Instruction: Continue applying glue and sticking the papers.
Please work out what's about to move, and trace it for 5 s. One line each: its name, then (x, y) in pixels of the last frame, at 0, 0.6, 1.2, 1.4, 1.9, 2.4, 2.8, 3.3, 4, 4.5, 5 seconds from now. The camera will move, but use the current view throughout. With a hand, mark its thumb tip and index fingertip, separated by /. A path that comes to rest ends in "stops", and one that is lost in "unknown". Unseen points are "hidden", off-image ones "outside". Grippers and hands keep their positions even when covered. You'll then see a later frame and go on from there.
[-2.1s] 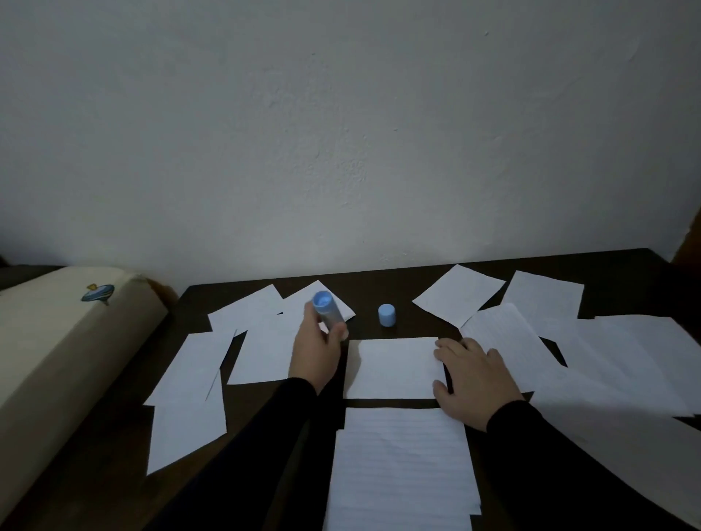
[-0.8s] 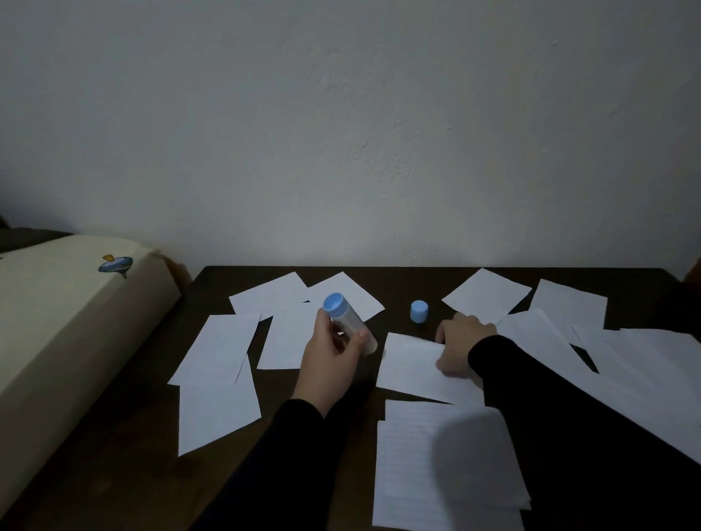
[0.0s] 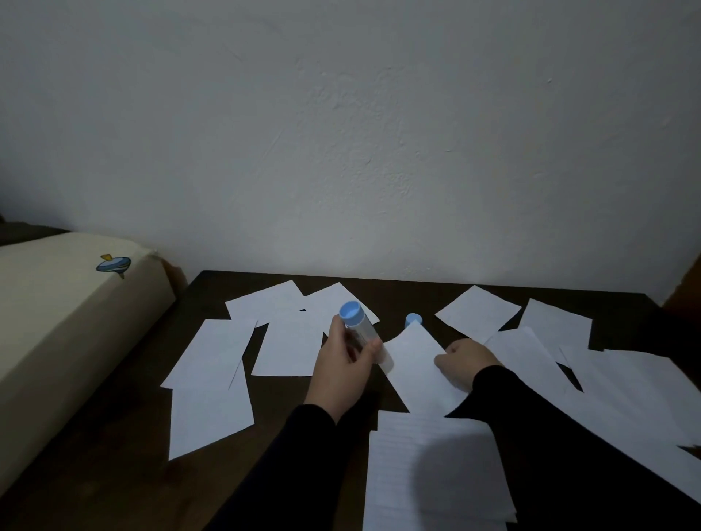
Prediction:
glue stick: (366, 335) (371, 339) (426, 367) (427, 368) (388, 354) (363, 327) (411, 293) (428, 314) (368, 296) (354, 329) (338, 349)
plain white paper piece: (425, 370) (407, 367) (414, 367) (414, 367) (414, 367) (414, 367) (414, 367) (414, 367) (412, 362) (427, 368) (426, 372)
left hand: (379, 336)/(359, 312) (389, 345)/(370, 321) (436, 382)/(434, 358) (435, 384)/(436, 355) (398, 369)/(391, 338) (380, 329)/(360, 310) (425, 300)/(413, 285) (436, 323)/(429, 303) (377, 297)/(341, 262) (366, 340)/(354, 318) (356, 349)/(337, 345)
right hand: (443, 357)/(448, 365) (435, 359)/(451, 372) (437, 394)/(429, 371) (438, 395)/(428, 375) (438, 394)/(428, 370) (435, 374)/(430, 360) (434, 354)/(434, 328) (429, 368)/(431, 341) (431, 369)/(432, 343) (437, 375)/(450, 364) (435, 387)/(436, 358)

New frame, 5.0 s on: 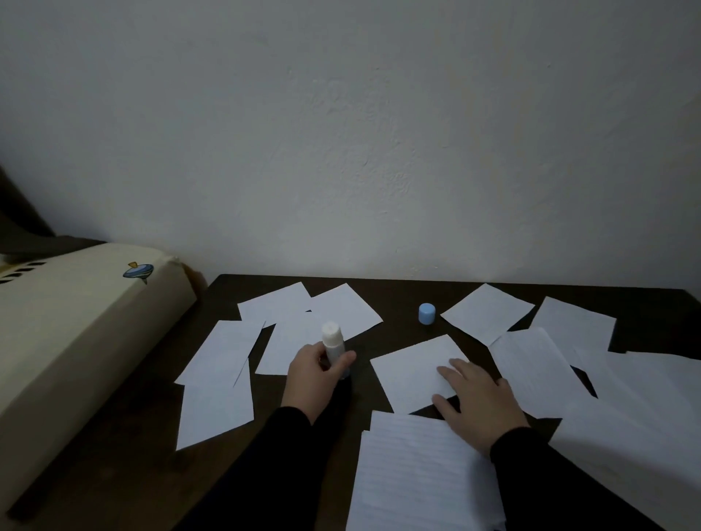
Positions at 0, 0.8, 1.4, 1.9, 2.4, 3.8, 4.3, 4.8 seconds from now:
plain white paper piece: (422, 373) (440, 377) (432, 380) (432, 380) (432, 380) hidden hidden hidden
lined paper piece: (635, 460) (635, 460) (633, 456) (638, 455) (540, 415) (431, 376) (431, 381) (425, 380)
left hand: (351, 350)/(335, 346) (426, 370)/(421, 356) (419, 389)/(408, 355) (416, 391)/(408, 359) (436, 386)/(438, 365) (390, 362)/(383, 349) (394, 361)/(389, 342) (426, 375)/(415, 344)
right hand: (432, 389)/(436, 359) (504, 367)/(518, 348) (560, 425)/(582, 382) (571, 410)/(567, 393) (506, 376)/(482, 369) (468, 369)/(478, 370) (462, 371)/(480, 354) (430, 380)/(431, 350)

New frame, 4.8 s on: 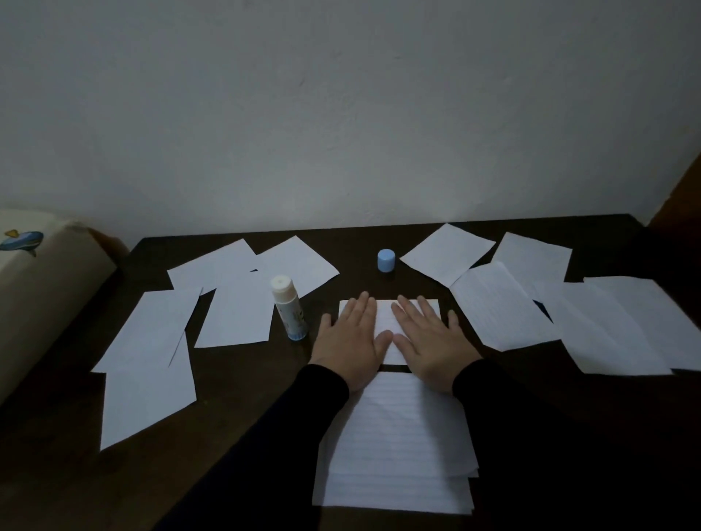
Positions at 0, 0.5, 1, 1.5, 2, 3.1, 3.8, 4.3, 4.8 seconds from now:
glue stick: (289, 308) (289, 308) (289, 308) (289, 308) (289, 308) (269, 305) (269, 336) (231, 330) (178, 338)
lined paper piece: (389, 332) (391, 332) (389, 331) (390, 330) (388, 329) (388, 311) (392, 380) (405, 388) (405, 388)
left hand: (389, 326)/(376, 294) (378, 339)/(351, 303) (381, 336)/(371, 303) (347, 342)/(344, 345) (308, 332)/(272, 326) (289, 306)/(264, 291) (291, 338)/(264, 319) (251, 330)/(226, 314) (191, 328)/(179, 322)
right hand: (394, 330)/(393, 299) (399, 341)/(417, 304) (396, 346)/(396, 311) (403, 348)/(425, 312) (405, 329)/(423, 295) (415, 313)/(419, 278) (374, 413)/(377, 366) (324, 366)/(327, 339) (299, 301)/(306, 286)

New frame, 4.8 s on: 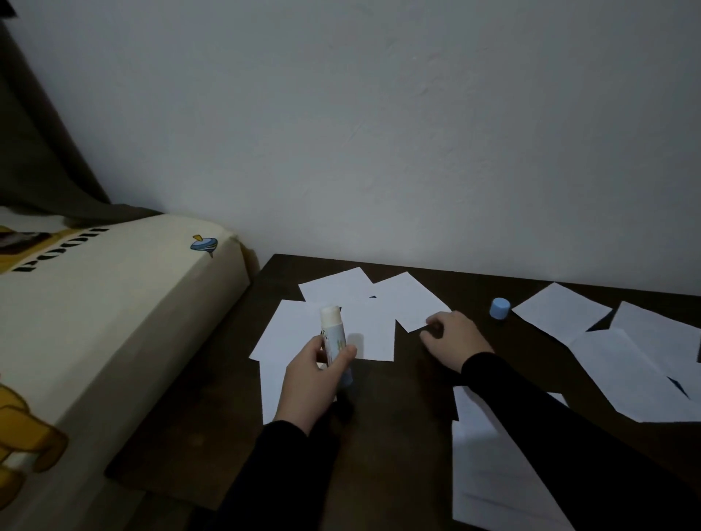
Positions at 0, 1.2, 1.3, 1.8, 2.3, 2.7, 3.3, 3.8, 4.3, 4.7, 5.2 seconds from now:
glue stick: (336, 344) (366, 310) (374, 306) (440, 318) (472, 357) (475, 369) (479, 339) (516, 352) (557, 365) (526, 354) (471, 341)
lined paper piece: (506, 438) (506, 438) (506, 438) (506, 438) (503, 439) (500, 457) (513, 456) stops
plain white paper piece: (411, 301) (412, 301) (420, 303) (505, 351) (512, 358) (511, 359) (502, 364) stops
left hand: (353, 338)/(332, 330) (381, 304)/(363, 299) (389, 301)/(370, 298) (459, 318)/(434, 308) (491, 410)/(470, 365) (481, 421)/(477, 380) (490, 351)/(467, 330) (527, 351)/(515, 347) (558, 377)/(570, 356) (531, 368)/(539, 341) (477, 355)/(478, 329)
right hand: (422, 332)/(426, 319) (432, 317)/(436, 292) (448, 317)/(451, 288) (552, 350)/(552, 335) (556, 354)/(558, 335) (554, 356)/(555, 335) (534, 379)/(527, 353) (545, 390)/(530, 355) (554, 392)/(536, 359) stops

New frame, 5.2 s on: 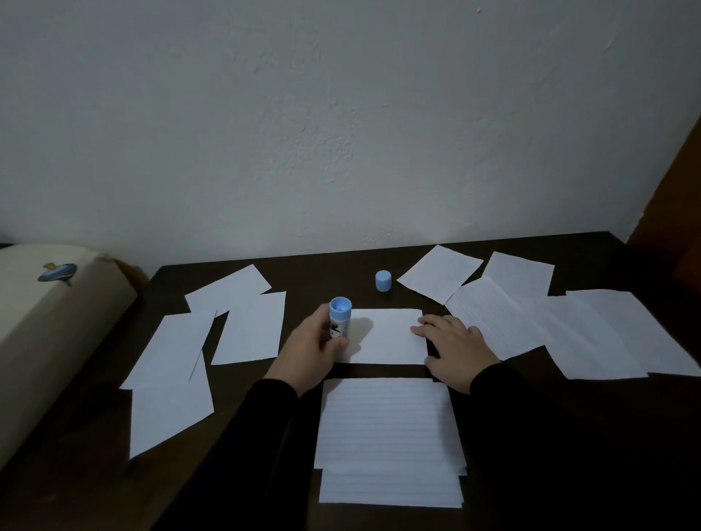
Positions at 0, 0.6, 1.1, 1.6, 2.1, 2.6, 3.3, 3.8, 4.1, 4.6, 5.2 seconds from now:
glue stick: (340, 322) (371, 285) (404, 284) (343, 286) (299, 294) (295, 308) (324, 316) (362, 331) (364, 338) (323, 341) (342, 273)
plain white paper piece: (379, 336) (379, 336) (379, 336) (379, 336) (378, 337) (378, 335) (356, 339) (350, 337) stops
left hand: (348, 334)/(348, 308) (384, 300)/(372, 279) (399, 299)/(402, 284) (352, 307)/(346, 286) (315, 307)/(292, 280) (313, 320)/(291, 295) (342, 332)/(325, 300) (375, 347)/(367, 318) (368, 359)/(372, 328) (333, 362)/(332, 327) (354, 288)/(341, 265)
right hand: (427, 354)/(410, 322) (407, 344)/(410, 315) (407, 344)/(409, 315) (407, 345)/(410, 314) (394, 320)/(401, 301) (390, 310)/(400, 307) (379, 334)/(392, 341) (383, 355)/(378, 330) (383, 358)/(378, 331) (384, 358)/(377, 333) (364, 332)/(367, 304)

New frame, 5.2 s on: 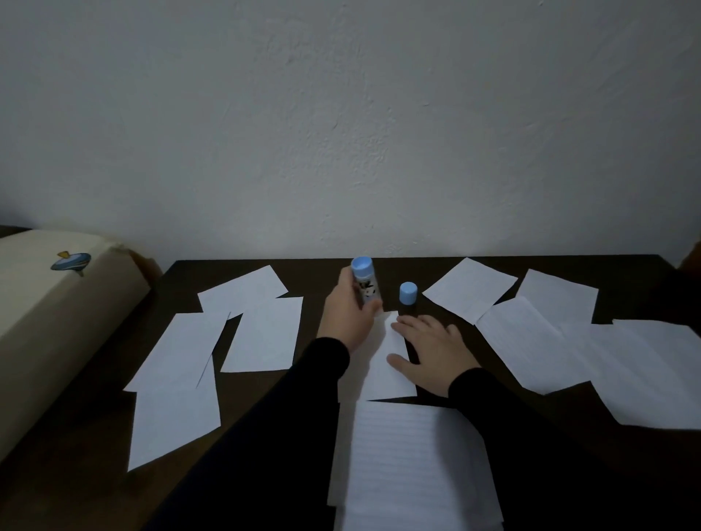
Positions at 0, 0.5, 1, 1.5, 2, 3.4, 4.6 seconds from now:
glue stick: (367, 284) (353, 287) (299, 282) (290, 322) (302, 324) stops
plain white paper piece: (375, 357) (375, 357) (375, 357) (371, 362) (371, 363) (396, 347) (394, 389)
lined paper piece: (532, 345) (532, 345) (532, 345) (532, 345) (532, 345) (501, 344) (413, 344)
left hand: (379, 300)/(365, 274) (361, 305)/(354, 283) (311, 285)/(293, 255) (296, 331)/(280, 309) (318, 330)/(293, 315) (377, 350)/(362, 324) (377, 351)/(369, 358)
right hand: (386, 349)/(390, 317) (388, 351)/(392, 317) (395, 355)/(400, 321) (393, 377)/(405, 346) (392, 381)/(405, 351) (497, 379)/(530, 334) (445, 350)/(465, 321)

